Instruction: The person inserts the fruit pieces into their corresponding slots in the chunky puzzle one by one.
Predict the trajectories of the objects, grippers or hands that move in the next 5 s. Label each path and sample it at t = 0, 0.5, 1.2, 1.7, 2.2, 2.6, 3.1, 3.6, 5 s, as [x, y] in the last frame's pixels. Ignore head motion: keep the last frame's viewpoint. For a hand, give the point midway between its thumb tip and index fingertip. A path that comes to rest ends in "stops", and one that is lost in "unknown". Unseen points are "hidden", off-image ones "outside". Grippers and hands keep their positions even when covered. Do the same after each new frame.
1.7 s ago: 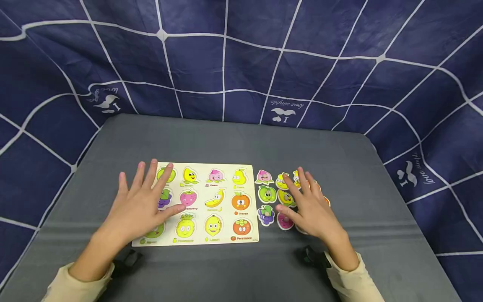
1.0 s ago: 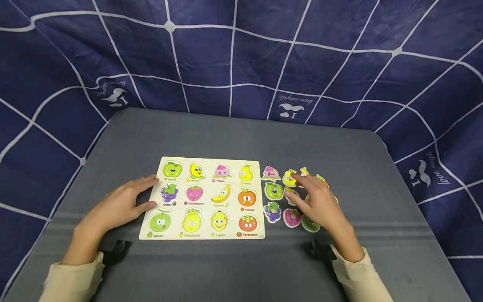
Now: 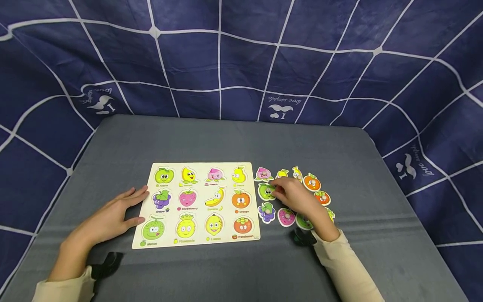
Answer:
green apple puzzle piece: [266, 191] [266, 191] [266, 191] [266, 188] [262, 186] [258, 187] [252, 188] [244, 186] [224, 186]
right hand: [269, 192] [266, 192] [265, 192] [266, 188] [262, 187] [258, 188] [252, 188] [243, 186] [223, 186]

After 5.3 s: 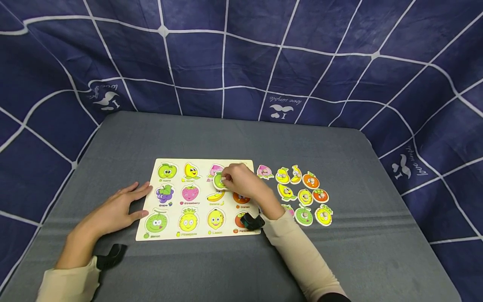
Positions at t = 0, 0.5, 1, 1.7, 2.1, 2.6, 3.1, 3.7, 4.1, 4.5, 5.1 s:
green apple puzzle piece: [221, 181] [212, 181] [207, 179] [196, 177] [189, 177] [185, 176] [180, 175] [174, 173] [171, 171] [166, 170] [165, 170]
right hand: [221, 182] [212, 183] [206, 179] [195, 178] [190, 178] [186, 177] [180, 176] [173, 174] [171, 171] [167, 170] [164, 171]

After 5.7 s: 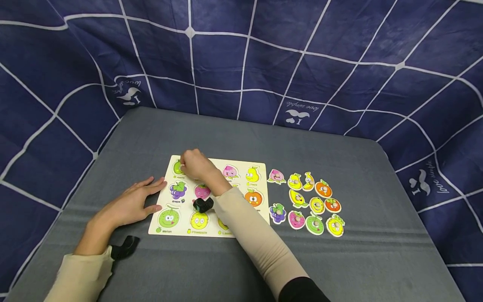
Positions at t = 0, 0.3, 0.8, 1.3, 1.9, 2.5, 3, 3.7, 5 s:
right hand: [179, 169] [179, 169] [187, 168] [190, 165] [202, 166] [215, 170] [225, 173] [238, 178] [266, 186]

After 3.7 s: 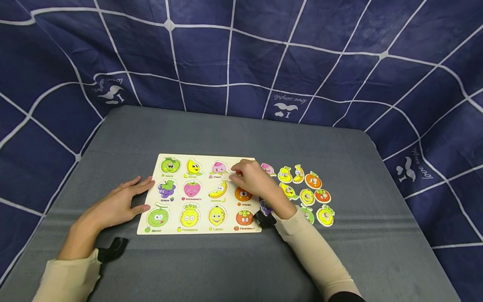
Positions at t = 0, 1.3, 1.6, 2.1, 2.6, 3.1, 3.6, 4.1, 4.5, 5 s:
yellow mango puzzle piece: [288, 191] [288, 191] [288, 191] [288, 191] [288, 191] [286, 190] [286, 190] [286, 188] [283, 186] [273, 183]
right hand: [227, 175] [256, 181] [263, 183] [276, 185] [283, 188] [287, 192] [287, 193] [287, 192] [284, 190] [273, 186]

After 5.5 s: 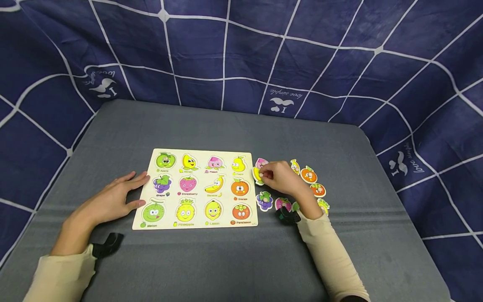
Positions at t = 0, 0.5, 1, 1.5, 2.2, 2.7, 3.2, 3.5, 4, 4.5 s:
yellow mango puzzle piece: [260, 175] [252, 174] [243, 171] [234, 170] [221, 170] [213, 169] [208, 169] [204, 167] [198, 165] [194, 163]
right hand: [259, 178] [251, 176] [242, 173] [235, 173] [222, 172] [214, 171] [211, 170] [206, 169] [198, 167] [192, 166]

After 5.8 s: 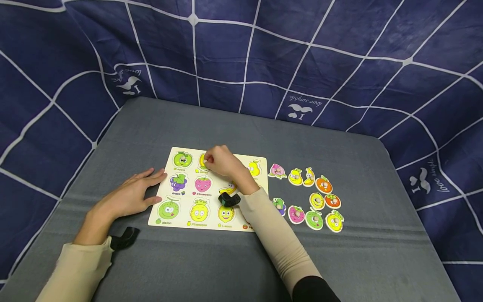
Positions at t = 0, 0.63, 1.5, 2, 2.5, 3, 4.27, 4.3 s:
right hand: [202, 164] [202, 164] [208, 166] [218, 167] [226, 165] [241, 165] [268, 164] [268, 164]

